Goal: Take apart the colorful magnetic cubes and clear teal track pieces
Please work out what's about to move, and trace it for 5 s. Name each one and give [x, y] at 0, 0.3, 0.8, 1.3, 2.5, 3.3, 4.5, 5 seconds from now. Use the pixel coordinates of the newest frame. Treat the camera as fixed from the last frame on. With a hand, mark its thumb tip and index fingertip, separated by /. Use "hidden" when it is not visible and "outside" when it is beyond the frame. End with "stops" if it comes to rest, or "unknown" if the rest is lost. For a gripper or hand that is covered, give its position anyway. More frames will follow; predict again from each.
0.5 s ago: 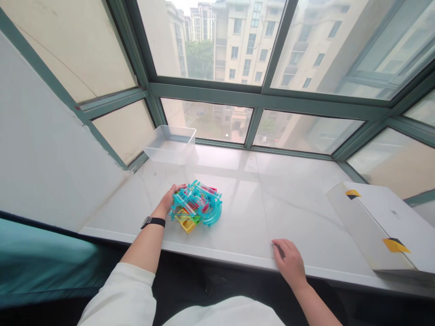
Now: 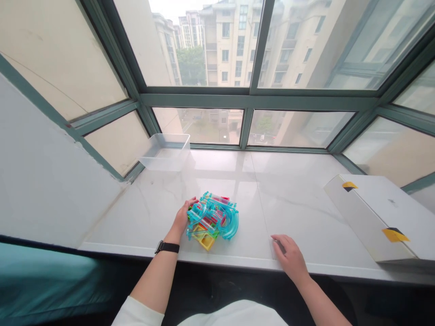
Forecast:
cluster of colorful magnetic cubes with teal tracks: [212, 219] [227, 222] [237, 226] stops
curved clear teal track piece: hidden hidden hidden [255, 221] [264, 211] [291, 215] [278, 194] [282, 195]
curved clear teal track piece: hidden hidden hidden [227, 224] [236, 227] [234, 222] [242, 217] [248, 226]
left hand: [188, 200]/[199, 201] [202, 206]/[210, 204] [211, 211]/[216, 207] [222, 227]/[219, 219] [235, 232]/[233, 229] [236, 230]/[233, 224] [245, 232]/[240, 220] [248, 235]/[242, 227]
right hand: [275, 242]/[272, 238] [273, 227]/[268, 221] [265, 224]/[262, 216] [268, 227]/[265, 221] [271, 224]/[269, 215] [298, 222]/[295, 228] [284, 207]/[280, 203] [283, 217]/[277, 215]

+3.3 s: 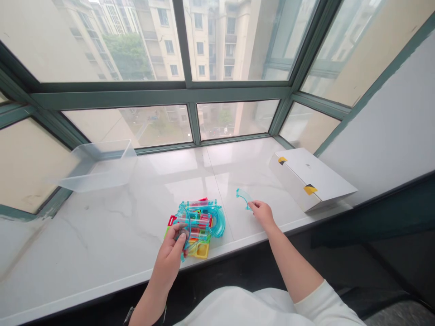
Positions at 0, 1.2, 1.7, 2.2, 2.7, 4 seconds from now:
curved clear teal track piece: [244, 198] [233, 182] stops
curved clear teal track piece: [184, 225] [193, 216] [201, 223] [214, 222] [240, 189] [235, 179]
left hand: [186, 232]/[186, 226] [195, 231]/[193, 220] [199, 232]/[197, 225] [203, 237]/[204, 232] [157, 241]/[155, 234] [160, 244]/[163, 237]
right hand: [249, 202]/[250, 208] [240, 192]/[236, 190] [233, 203]/[229, 202] [217, 227]/[217, 232] [247, 194]/[248, 202] [241, 188]/[238, 186]

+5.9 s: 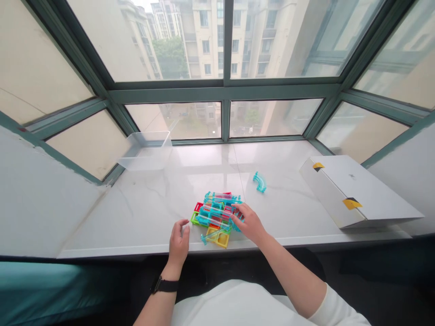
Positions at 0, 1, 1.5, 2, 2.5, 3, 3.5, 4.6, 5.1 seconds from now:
straight clear teal track piece: [217, 212] [211, 211] [210, 211] [217, 203] [229, 190] [237, 195] [271, 190] [268, 183] [268, 183]
straight clear teal track piece: [213, 222] [202, 223] [196, 214] [192, 215] [190, 207] [211, 198] [223, 202] [237, 205] [243, 206]
left hand: [188, 226]/[188, 222] [204, 220]/[205, 227] [194, 217]/[198, 224] [187, 217]/[192, 225] [192, 212]/[195, 218] [219, 213]/[214, 206] [228, 218]/[227, 212] [245, 221]/[242, 214] [251, 222]/[247, 213]
right hand: [232, 214]/[231, 207] [224, 214]/[223, 213] [221, 212]/[222, 212] [225, 211]/[222, 206] [233, 207]/[234, 198] [236, 216]/[235, 208] [266, 201]/[267, 199] [276, 190]/[275, 191] [263, 207]/[257, 208]

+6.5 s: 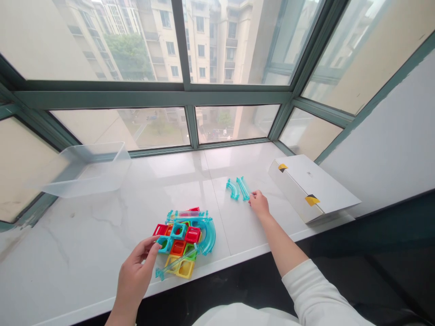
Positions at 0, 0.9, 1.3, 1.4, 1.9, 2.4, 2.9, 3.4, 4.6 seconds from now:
left hand: [161, 243]/[158, 239] [159, 243]/[158, 239] [161, 243]/[159, 238] [161, 243]/[160, 238] [161, 245]/[160, 239] [161, 245]/[160, 240] [158, 245]/[160, 241] [158, 246]/[160, 241] [164, 253]/[165, 249]
right hand: [251, 195]/[250, 195] [250, 197]/[251, 194] [250, 196]/[250, 195] [250, 196]/[250, 195] [254, 194]/[252, 195] [252, 194]/[251, 196] [249, 194]/[251, 194] [245, 198]/[251, 196] [227, 239]/[223, 236]

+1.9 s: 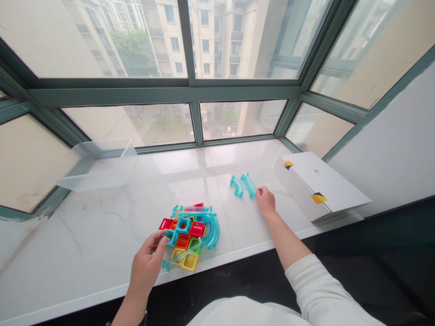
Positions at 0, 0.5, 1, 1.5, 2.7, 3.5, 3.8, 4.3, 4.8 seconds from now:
straight clear teal track piece: [181, 256] [181, 256] [181, 256] [181, 256] [181, 256] [176, 261] [166, 254] [177, 247] [171, 238]
left hand: [167, 237]/[166, 232] [167, 238]/[166, 233] [164, 238]/[166, 234] [164, 238]/[166, 234] [170, 246]/[171, 241] [177, 256]/[181, 253] [172, 251]/[174, 246] [188, 247]/[181, 235] [189, 242]/[180, 231]
right hand: [258, 190]/[256, 192] [257, 191]/[255, 193] [254, 191]/[255, 191] [249, 194]/[256, 193] [230, 234]/[227, 231] [213, 229]/[209, 223] [211, 234]/[206, 231] [211, 215]/[207, 207] [210, 212]/[207, 207]

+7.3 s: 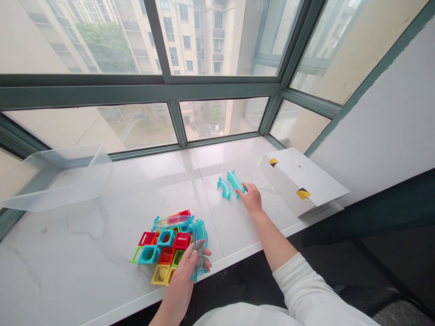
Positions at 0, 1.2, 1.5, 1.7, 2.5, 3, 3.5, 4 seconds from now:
straight clear teal track piece: [199, 249] [199, 247] [200, 247] [215, 218] [236, 179] [237, 180] [238, 181] [241, 181]
left hand: [197, 248]/[204, 242] [198, 248]/[200, 238] [196, 250]/[199, 236] [193, 257]/[200, 242] [138, 269]/[143, 261] [145, 267]/[150, 259] [178, 265]/[181, 260] [175, 254]/[179, 255]
right hand: [237, 188]/[241, 184] [214, 257]/[211, 242] [210, 268]/[211, 249] [227, 236]/[228, 225] [239, 188]/[243, 184] [239, 188]/[243, 185] [238, 190]/[245, 186] [239, 191]/[246, 192]

